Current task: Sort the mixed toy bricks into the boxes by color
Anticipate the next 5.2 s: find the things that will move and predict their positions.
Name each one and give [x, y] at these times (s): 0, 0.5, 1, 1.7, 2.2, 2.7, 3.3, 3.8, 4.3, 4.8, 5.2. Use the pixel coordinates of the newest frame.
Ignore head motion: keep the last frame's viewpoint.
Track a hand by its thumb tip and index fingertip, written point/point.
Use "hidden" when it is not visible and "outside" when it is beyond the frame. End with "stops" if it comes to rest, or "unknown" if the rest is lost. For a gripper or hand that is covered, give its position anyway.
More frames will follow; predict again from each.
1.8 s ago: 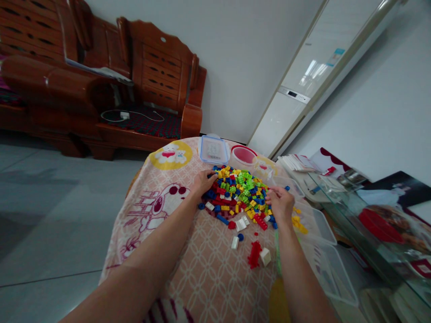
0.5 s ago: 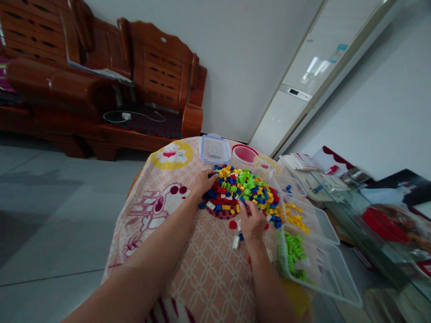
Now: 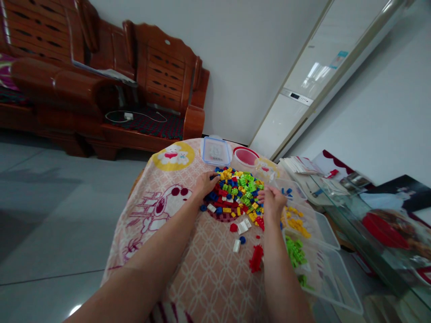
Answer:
large red brick piece: [256, 258] [256, 258] [256, 258] [256, 258] [256, 258] [256, 258] [256, 258] [256, 258] [252, 251] [236, 222] [234, 218]
square white brick: [269, 260] [269, 260] [269, 260] [269, 260] [269, 260] hidden hidden hidden [260, 244] [253, 236] [247, 229]
flat white brick: [244, 226] [244, 226] [244, 226] [244, 226] [244, 226] [244, 226] [244, 226] [244, 226] [244, 226] [242, 211] [238, 210]
round red brick: [234, 228] [234, 228] [234, 228] [234, 228] [234, 228] [234, 228] [234, 228] [234, 228] [234, 228] [228, 221] [227, 220]
round blue brick: [242, 240] [242, 240] [242, 240] [242, 240] [242, 240] [242, 240] [242, 240] [242, 240] [242, 240] [229, 229] [229, 227]
right hand: [266, 187]/[264, 185] [214, 213]/[215, 212] [241, 199]/[240, 198] [255, 193]/[254, 189] [205, 207]/[201, 210] [252, 194]/[252, 192] [261, 241]/[266, 226] [255, 279]/[268, 259] [251, 265]/[257, 246] [238, 231]/[238, 215] [231, 231]/[229, 225]

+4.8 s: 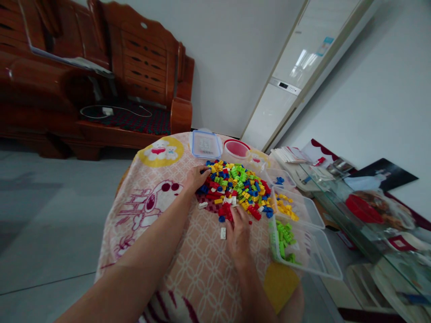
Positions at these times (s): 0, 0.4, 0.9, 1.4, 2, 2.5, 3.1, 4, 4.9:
square white brick: [245, 223] [240, 218] [234, 211] stops
round blue brick: [222, 219] [221, 218] [231, 206] hidden hidden hidden hidden hidden hidden
long red brick: [255, 213] [255, 213] [255, 213] [255, 213] [255, 213] [255, 213] [255, 213] [253, 203] hidden
left hand: [208, 171]/[210, 169] [208, 171]/[210, 169] [208, 171]/[210, 169] [208, 171]/[209, 169] [209, 171]/[210, 169] [209, 170]/[209, 167] [252, 214]/[256, 213] [249, 205]/[252, 203] [237, 164]/[239, 161]
right hand: [231, 221]/[230, 206] [224, 221]/[222, 216] [233, 207]/[233, 205] [275, 178]/[276, 179] [266, 177]/[265, 177] [265, 179]/[261, 182] [274, 178]/[269, 178] [268, 191]/[269, 185] [274, 193]/[273, 187]

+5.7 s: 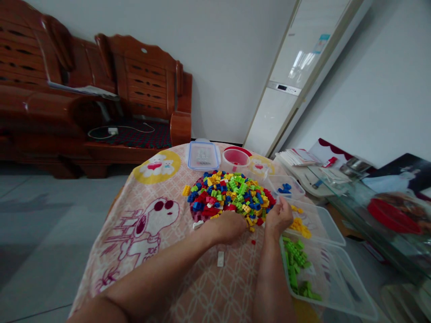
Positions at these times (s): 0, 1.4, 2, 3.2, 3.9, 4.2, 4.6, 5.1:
left hand: [234, 233]/[237, 235] [228, 177]/[230, 175] [210, 197]/[212, 199] [212, 201]/[214, 201] [226, 171]/[226, 174] [227, 164]/[230, 159] [207, 185]/[208, 187] [208, 200]/[207, 200]

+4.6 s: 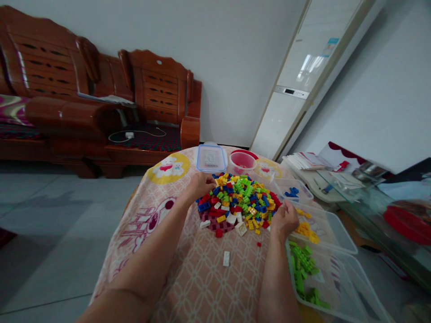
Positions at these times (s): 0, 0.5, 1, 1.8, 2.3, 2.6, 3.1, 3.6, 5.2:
small red brick: hidden hidden [215, 195] [237, 169] hidden hidden hidden hidden hidden
small red brick: hidden hidden hidden hidden hidden hidden [207, 193] [228, 176] hidden
left hand: [214, 186]/[215, 188] [214, 201]/[214, 200] [212, 201]/[213, 202] [233, 170]/[234, 168] [214, 179]/[216, 179] [205, 195]/[204, 194] [203, 195]/[209, 195] [226, 177]/[229, 177] [239, 164]/[239, 159]
right hand: [283, 207]/[283, 200] [283, 207]/[283, 200] [283, 207]/[282, 200] [283, 207]/[282, 200] [283, 207]/[282, 200] [282, 206]/[282, 200] [282, 207]/[281, 200] [283, 207]/[281, 200] [252, 199]/[250, 195]

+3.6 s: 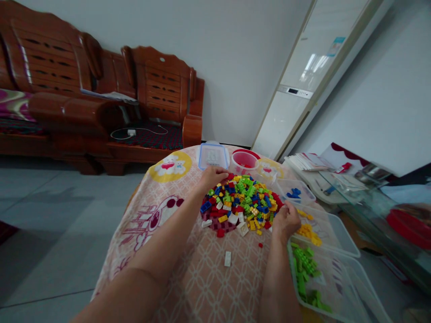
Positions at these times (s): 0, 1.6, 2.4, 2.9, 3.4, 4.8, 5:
left hand: [229, 177]/[231, 177] [241, 164]/[242, 159] [204, 198]/[202, 200] [199, 198]/[192, 201] [201, 196]/[198, 199] [209, 208]/[210, 203] [208, 205]/[212, 203]
right hand: [285, 208]/[284, 201] [254, 200]/[252, 195] [279, 207]/[283, 201] [279, 209]/[280, 203] stops

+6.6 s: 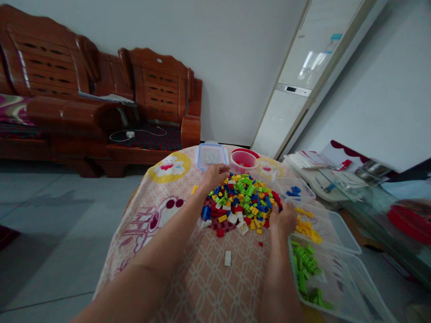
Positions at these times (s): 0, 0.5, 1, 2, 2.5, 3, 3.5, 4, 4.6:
small red brick: hidden hidden [219, 200] [240, 168] hidden hidden hidden hidden hidden
left hand: [227, 175]/[231, 170] [210, 202]/[213, 204] [212, 202]/[214, 205] [238, 170]/[242, 168] [221, 189]/[222, 191] [214, 207]/[214, 204] [217, 196]/[215, 198] [237, 175]/[232, 180] [229, 187]/[229, 190]

